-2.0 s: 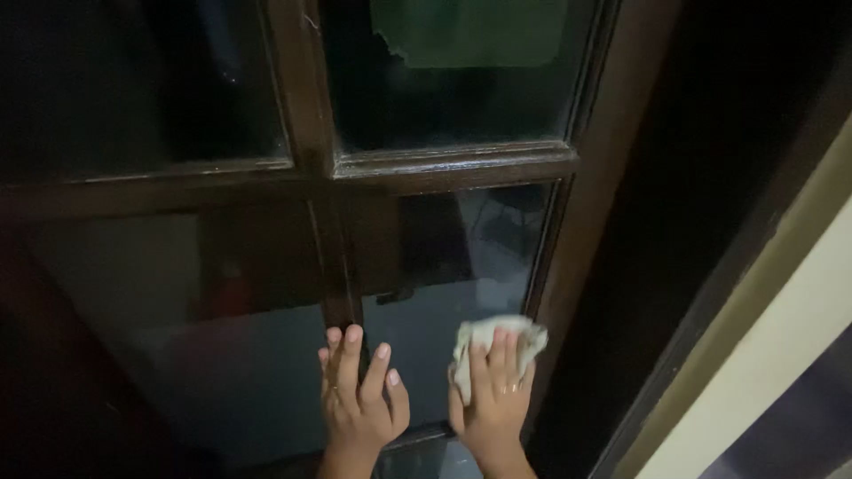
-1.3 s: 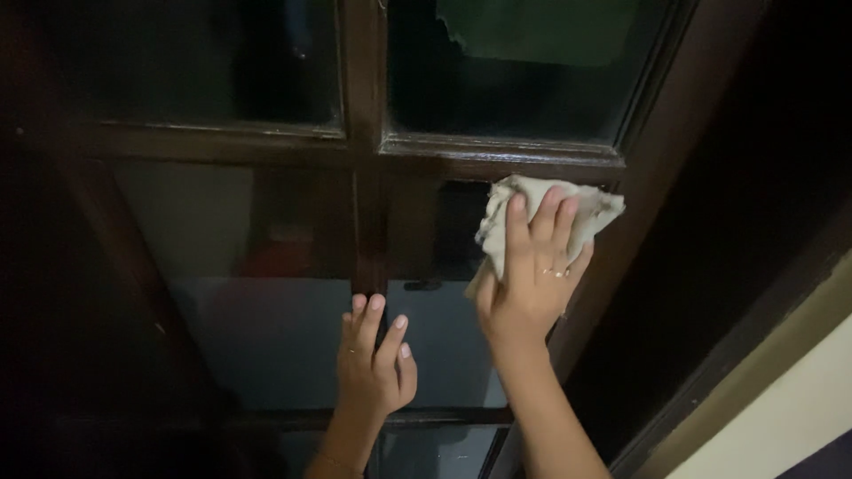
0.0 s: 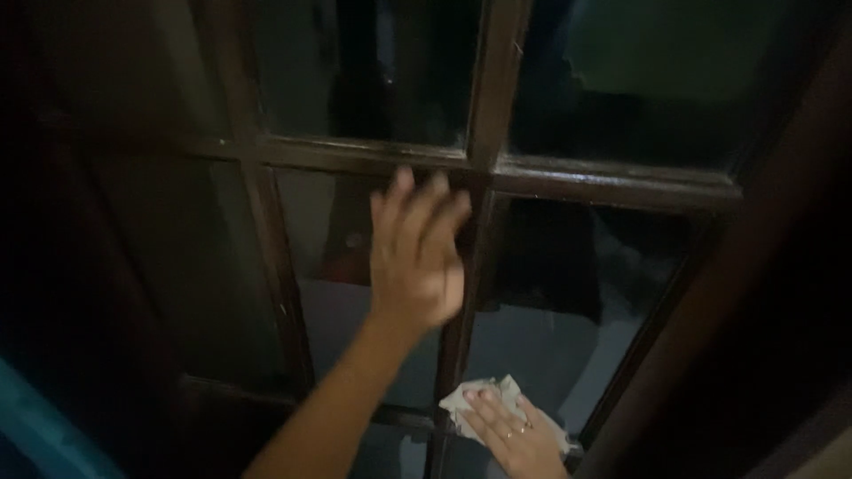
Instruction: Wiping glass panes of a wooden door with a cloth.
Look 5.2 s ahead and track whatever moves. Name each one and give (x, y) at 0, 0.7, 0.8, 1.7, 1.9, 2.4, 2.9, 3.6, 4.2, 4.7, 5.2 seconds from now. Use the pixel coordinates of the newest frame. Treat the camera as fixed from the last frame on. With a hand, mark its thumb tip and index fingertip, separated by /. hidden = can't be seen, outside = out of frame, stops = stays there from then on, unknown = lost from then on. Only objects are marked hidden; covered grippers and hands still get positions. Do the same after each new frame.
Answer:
off-white cleaning cloth: (495, 410) (497, 332) (487, 390) (516, 330) (521, 398) (636, 248) (561, 418) (605, 314) (501, 445) (526, 419) (598, 243)
left hand: (442, 238)/(461, 198) (423, 191)/(442, 158) (436, 185)/(445, 160) (435, 184)/(442, 167) (431, 191)/(437, 169) (431, 193)/(444, 166) (440, 187)/(445, 168) (447, 191)/(454, 174) (439, 191)/(452, 174) (435, 184)/(448, 169) (435, 180)/(443, 171)
right hand: (482, 431)/(467, 409) (483, 361)/(470, 329) (476, 403)/(461, 388) (512, 370)/(499, 337) (515, 416)/(502, 394) (611, 276)/(630, 225) (533, 441)/(546, 407) (565, 347)/(602, 308) (498, 455)/(495, 427) (522, 441)/(513, 410) (571, 270)/(588, 227)

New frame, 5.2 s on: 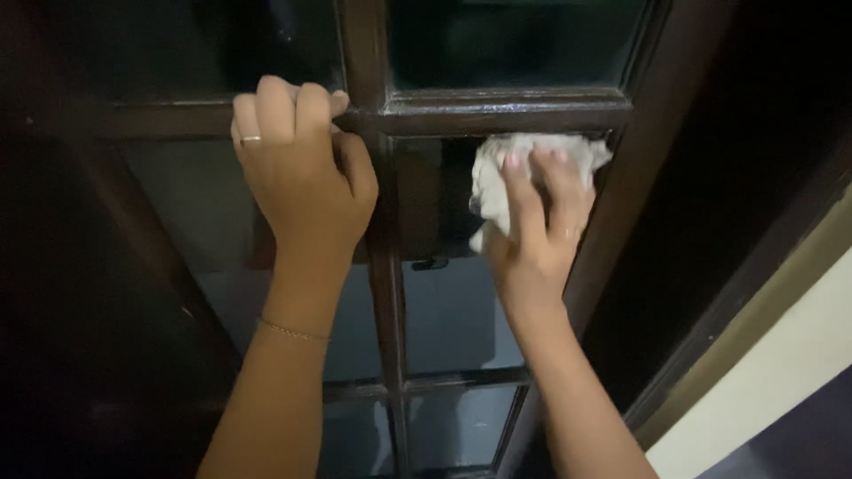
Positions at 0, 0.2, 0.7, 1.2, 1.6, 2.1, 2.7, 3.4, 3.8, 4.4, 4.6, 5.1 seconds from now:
off-white cleaning cloth: (530, 178) (496, 292) (468, 290) (541, 171) (442, 181) (432, 366) (435, 173) (462, 345) (533, 182) (501, 386) (507, 344) (501, 282)
right hand: (507, 213)/(516, 161) (476, 318)/(477, 291) (454, 299)/(454, 280) (538, 190)/(534, 160) (429, 189)/(420, 161) (430, 386)/(422, 363) (415, 193)/(413, 156) (457, 359)/(453, 341) (524, 191)/(525, 160) (507, 400)/(498, 376) (503, 354)/(499, 338) (494, 294)/(491, 286)

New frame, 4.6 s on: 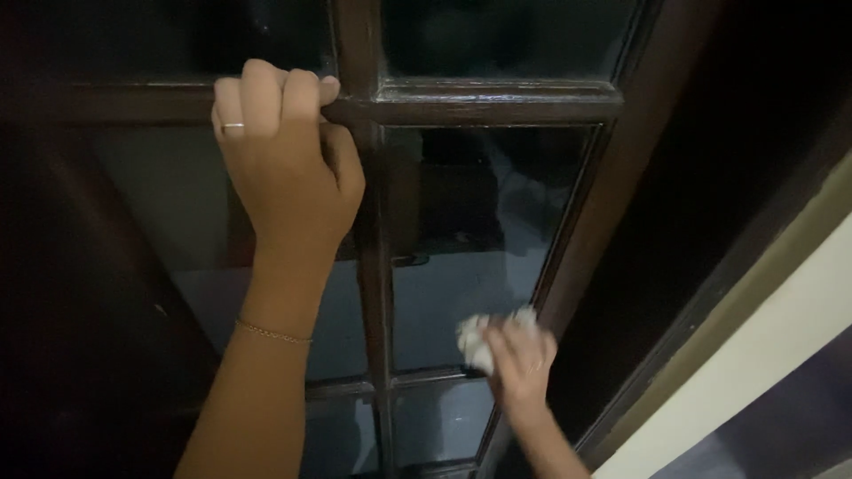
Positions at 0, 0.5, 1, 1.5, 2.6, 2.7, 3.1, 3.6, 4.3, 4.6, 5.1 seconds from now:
off-white cleaning cloth: (494, 337) (488, 274) (442, 299) (418, 298) (471, 356) (472, 368) (524, 168) (479, 355) (415, 377) (486, 366) (482, 357)
left hand: (324, 112)/(330, 93) (322, 116)/(334, 98) (314, 121)/(326, 93) (311, 117)/(320, 94) (314, 120)/(322, 87) (311, 120)/(318, 86) (317, 113)/(322, 94) (322, 113)/(323, 90) (317, 104)/(328, 89) (315, 106)/(331, 86) (308, 102)/(321, 81)
right hand: (490, 346)/(486, 330) (482, 286)/(478, 278) (438, 310)/(431, 296) (404, 315)/(403, 294) (466, 378)/(461, 351) (475, 379)/(465, 359) (533, 166)/(540, 150) (473, 364)/(473, 350) (409, 396)/(404, 367) (482, 378)/(476, 358) (483, 368)/(473, 345)

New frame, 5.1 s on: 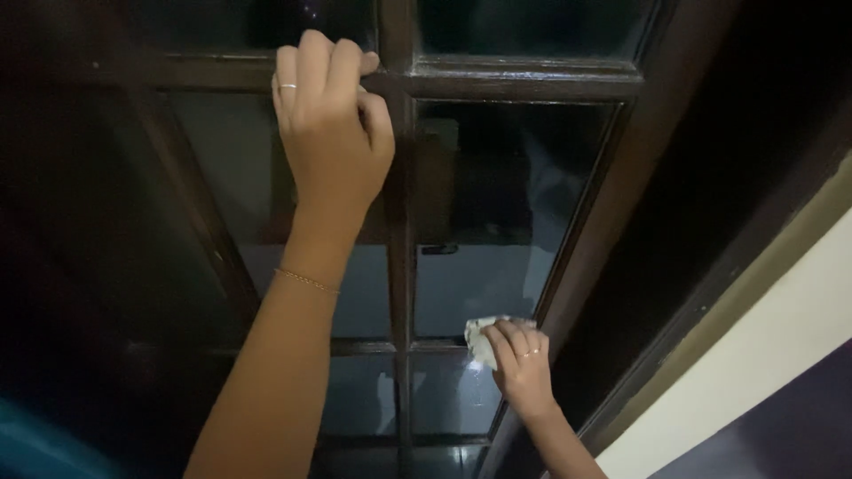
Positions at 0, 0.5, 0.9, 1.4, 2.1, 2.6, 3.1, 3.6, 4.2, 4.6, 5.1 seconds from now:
off-white cleaning cloth: (495, 339) (490, 152) (458, 354) (456, 140) (513, 219) (522, 302) (545, 240) (496, 341) (502, 137) (451, 355) (475, 129)
left hand: (352, 90)/(365, 72) (362, 96)/(364, 69) (360, 96)/(364, 72) (367, 95)/(367, 63) (371, 96)/(374, 64) (363, 96)/(378, 75) (364, 94)/(380, 66) (371, 93)/(389, 67) (366, 111)/(382, 85) (377, 100)/(388, 77) (375, 94)/(386, 76)
right hand: (495, 351)/(487, 328) (494, 168)/(475, 140) (452, 369)/(441, 347) (458, 157)/(439, 127) (511, 225)/(503, 215) (510, 321)/(519, 292) (546, 249)/(549, 230) (488, 356)/(482, 339) (490, 137)/(491, 115) (444, 368)/(436, 351) (476, 137)/(459, 107)

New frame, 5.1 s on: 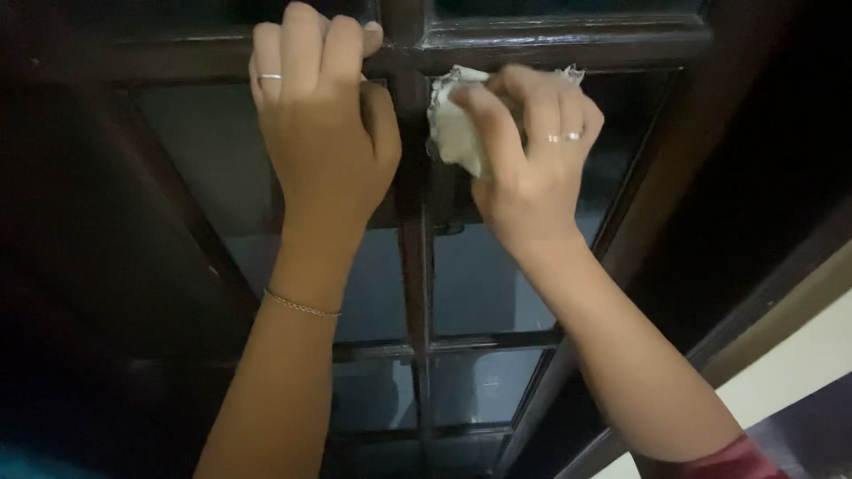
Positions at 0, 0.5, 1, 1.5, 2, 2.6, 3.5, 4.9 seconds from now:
off-white cleaning cloth: (482, 114) (477, 357) (587, 140) (530, 333) (507, 135) (602, 130) (510, 281) (444, 415)
left hand: (360, 78)/(371, 55) (364, 81)/(373, 45) (365, 80)/(368, 53) (361, 85)/(377, 61) (364, 81)/(361, 42) (356, 85)/(362, 53) (355, 83)/(355, 50) (398, 428)/(405, 381)
right hand: (483, 124)/(463, 89) (477, 363)/(468, 343) (578, 169)/(584, 124) (530, 349)/(526, 322) (514, 155)/(508, 97) (603, 146)/(601, 104) (504, 289)/(501, 276) (462, 367)/(434, 363)

